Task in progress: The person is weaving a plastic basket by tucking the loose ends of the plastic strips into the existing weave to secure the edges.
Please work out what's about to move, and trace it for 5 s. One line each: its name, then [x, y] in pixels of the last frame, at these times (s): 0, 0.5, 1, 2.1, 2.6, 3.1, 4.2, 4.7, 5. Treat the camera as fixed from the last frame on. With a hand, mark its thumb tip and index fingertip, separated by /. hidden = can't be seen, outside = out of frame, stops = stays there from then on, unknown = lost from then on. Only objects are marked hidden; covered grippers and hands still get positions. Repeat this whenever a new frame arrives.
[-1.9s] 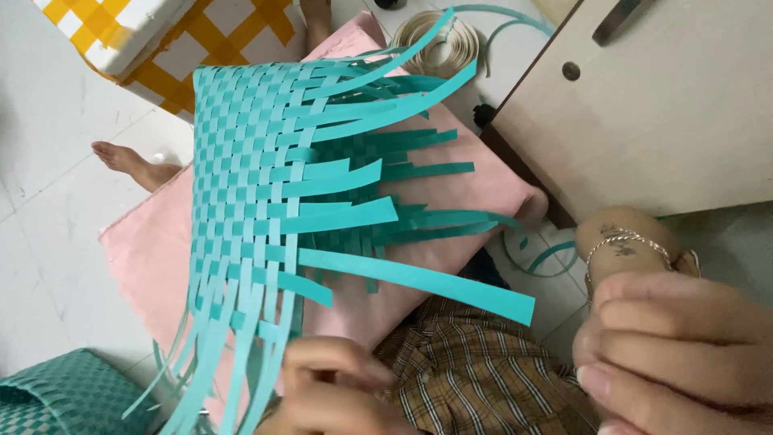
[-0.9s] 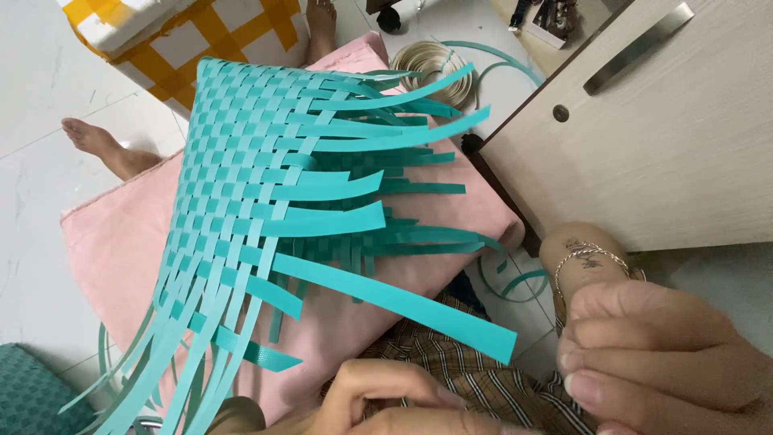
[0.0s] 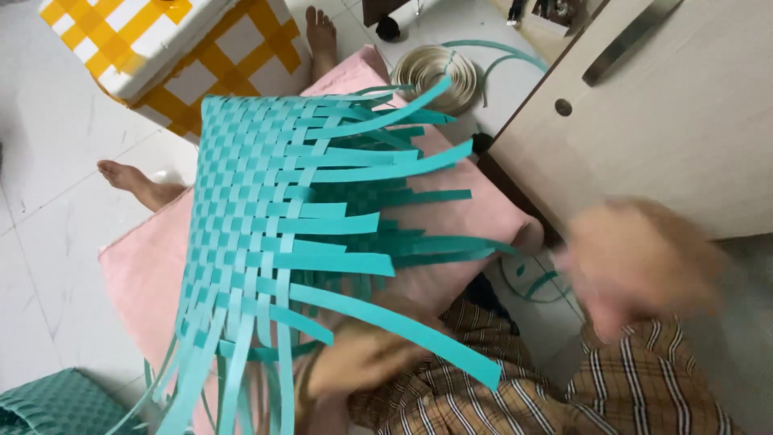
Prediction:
unfinished teal woven plastic basket: [260, 217] [243, 205] [199, 210] [72, 298] [68, 289] [140, 245] [116, 254] [132, 250] [132, 250]
left hand: [415, 373]/[441, 354] [270, 202]/[267, 172] [173, 206]/[116, 200] [123, 243]/[102, 222] [122, 233]/[98, 214] [152, 205]/[121, 180] [110, 273]/[111, 256] [121, 270]/[132, 265] [121, 271]/[126, 264]
right hand: [574, 322]/[571, 278] [444, 195]/[442, 183] [376, 201]/[353, 196] unknown

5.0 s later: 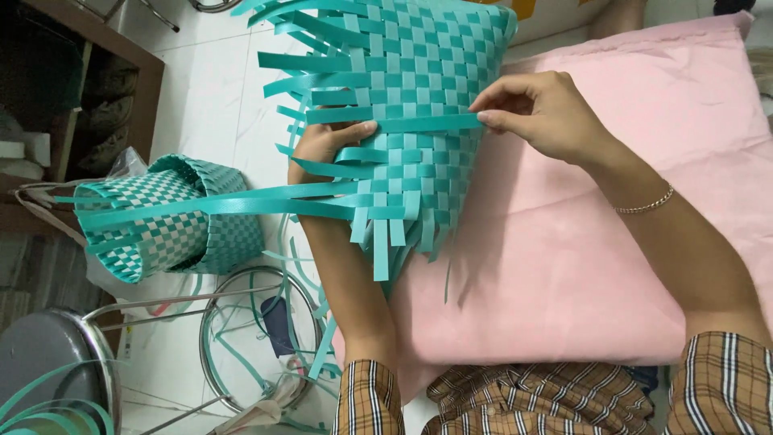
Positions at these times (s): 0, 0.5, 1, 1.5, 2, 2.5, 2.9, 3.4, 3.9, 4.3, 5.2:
unfinished teal woven plastic basket: [405, 111] [403, 105] [466, 128] [599, 164] [608, 162] [609, 172] [606, 170] [608, 171] [594, 167] [589, 162] [590, 162]
left hand: [374, 124]/[369, 119] [366, 122]/[362, 116] [435, 158]/[430, 116] [515, 209]/[490, 208] [518, 201]/[526, 201] [522, 226]/[533, 215] [530, 218]/[511, 224] [503, 206]/[525, 193] [532, 214]/[534, 211] [498, 200]/[504, 206] [508, 209]/[500, 206]
right hand: [481, 118]/[475, 113] [483, 93]/[479, 87] [559, 138]/[533, 113] [717, 255]/[761, 200] [571, 252]/[580, 232] [579, 253]/[593, 237] [582, 244]/[590, 232] [588, 248]/[599, 229] [612, 253]/[630, 235] [607, 246]/[624, 224] [616, 256]/[632, 237]

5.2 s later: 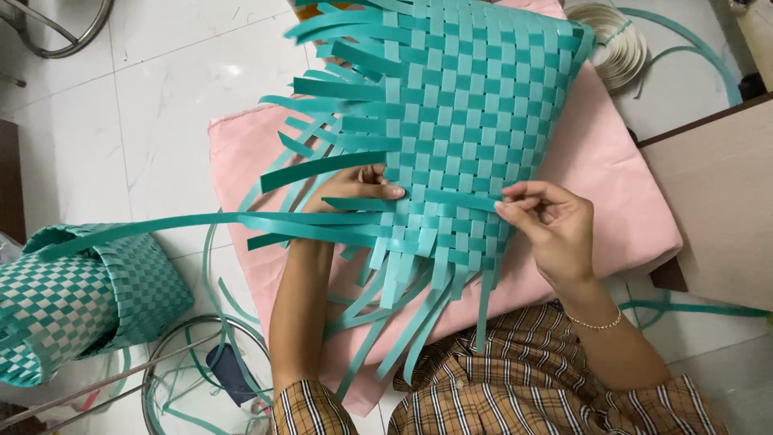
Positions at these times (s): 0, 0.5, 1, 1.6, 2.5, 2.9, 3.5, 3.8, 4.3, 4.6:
unfinished teal woven plastic basket: [457, 130] [441, 127] [431, 113] [441, 117] [434, 128] stops
left hand: [403, 190]/[397, 189] [302, 162]/[307, 169] [244, 188]/[256, 179] [443, 162]/[440, 161] [442, 180]/[435, 183] [429, 181]/[422, 183] [393, 163]/[393, 163] [403, 168]/[399, 173] [413, 175]/[409, 180] [412, 173]/[408, 180]
right hand: [497, 207]/[506, 187] [489, 196]/[495, 182] [468, 181]/[480, 165] [475, 167]/[480, 154] [468, 170]/[495, 141] [461, 171]/[504, 140] [460, 167]/[502, 142] [460, 166]/[500, 142] [458, 168]/[501, 148] [457, 170]/[499, 150]

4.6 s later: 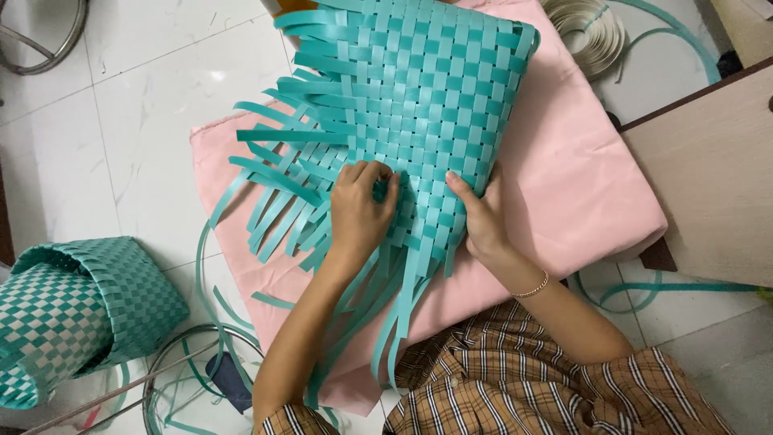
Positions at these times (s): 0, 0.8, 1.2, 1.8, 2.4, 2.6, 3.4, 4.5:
left hand: [393, 175]/[390, 182] [385, 177]/[380, 175] [395, 180]/[393, 179] [416, 188]/[424, 175] [422, 196]/[418, 191] [422, 193]/[421, 193] [410, 185]/[419, 170] [413, 185]/[429, 173]

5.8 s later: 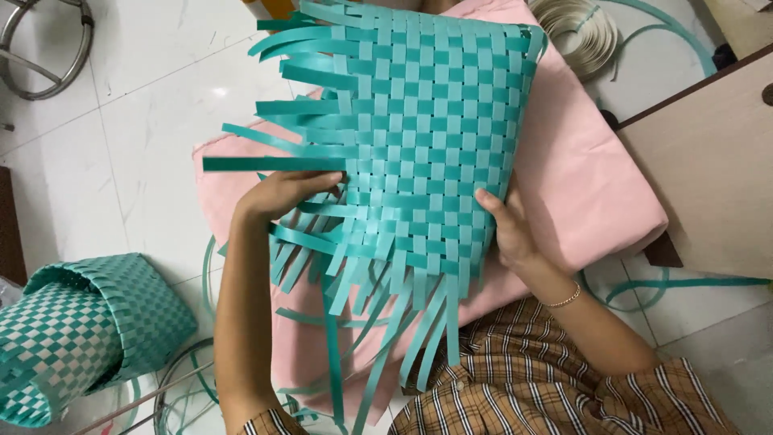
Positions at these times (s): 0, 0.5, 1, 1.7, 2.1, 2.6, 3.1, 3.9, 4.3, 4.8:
unfinished teal woven plastic basket: [420, 143] [412, 144] [402, 146] [403, 149] [406, 147] [404, 146] [412, 145] stops
left hand: [331, 180]/[340, 171] [307, 165]/[325, 162] [329, 168]/[329, 169] [335, 171]/[340, 168] [371, 163]/[384, 147] [362, 176]/[361, 170] [368, 183]/[370, 184] [386, 181]/[388, 183] [390, 173]/[385, 175] [344, 168]/[345, 166]
right hand: [466, 177]/[488, 147] [459, 186]/[486, 148] [450, 194]/[510, 145] [431, 175]/[434, 164] [417, 174]/[421, 158] [437, 164]/[510, 103] [440, 166]/[516, 114] [441, 168]/[516, 116] [441, 168]/[515, 116] [445, 163]/[518, 117]

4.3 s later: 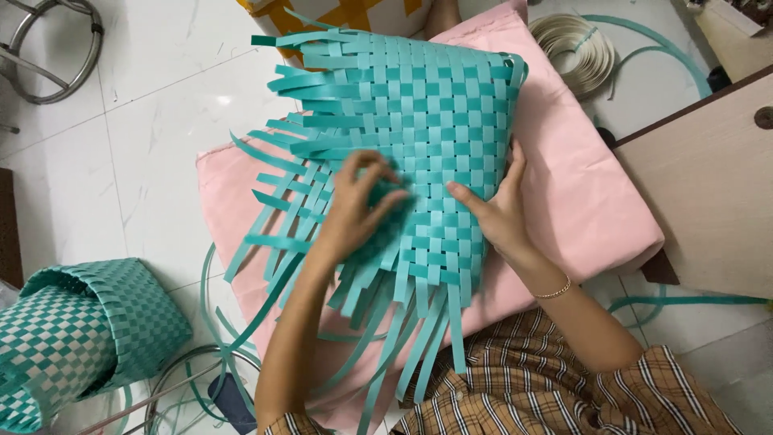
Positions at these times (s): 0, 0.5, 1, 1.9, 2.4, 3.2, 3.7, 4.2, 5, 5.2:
left hand: [395, 183]/[390, 185] [349, 177]/[350, 175] [361, 182]/[346, 173] [359, 183]/[338, 174] [356, 183]/[341, 170] [363, 189]/[330, 166] [360, 217]/[371, 204] [382, 220]/[375, 208] [372, 237]/[378, 213] [374, 236]/[380, 214]
right hand: [445, 180]/[517, 131] [449, 175]/[521, 132] [440, 190]/[441, 174] [461, 181]/[473, 169] [446, 194]/[467, 199] [467, 192]/[497, 201] [471, 190]/[502, 198] [468, 193]/[498, 202] [463, 194]/[490, 204] [464, 195]/[490, 205]

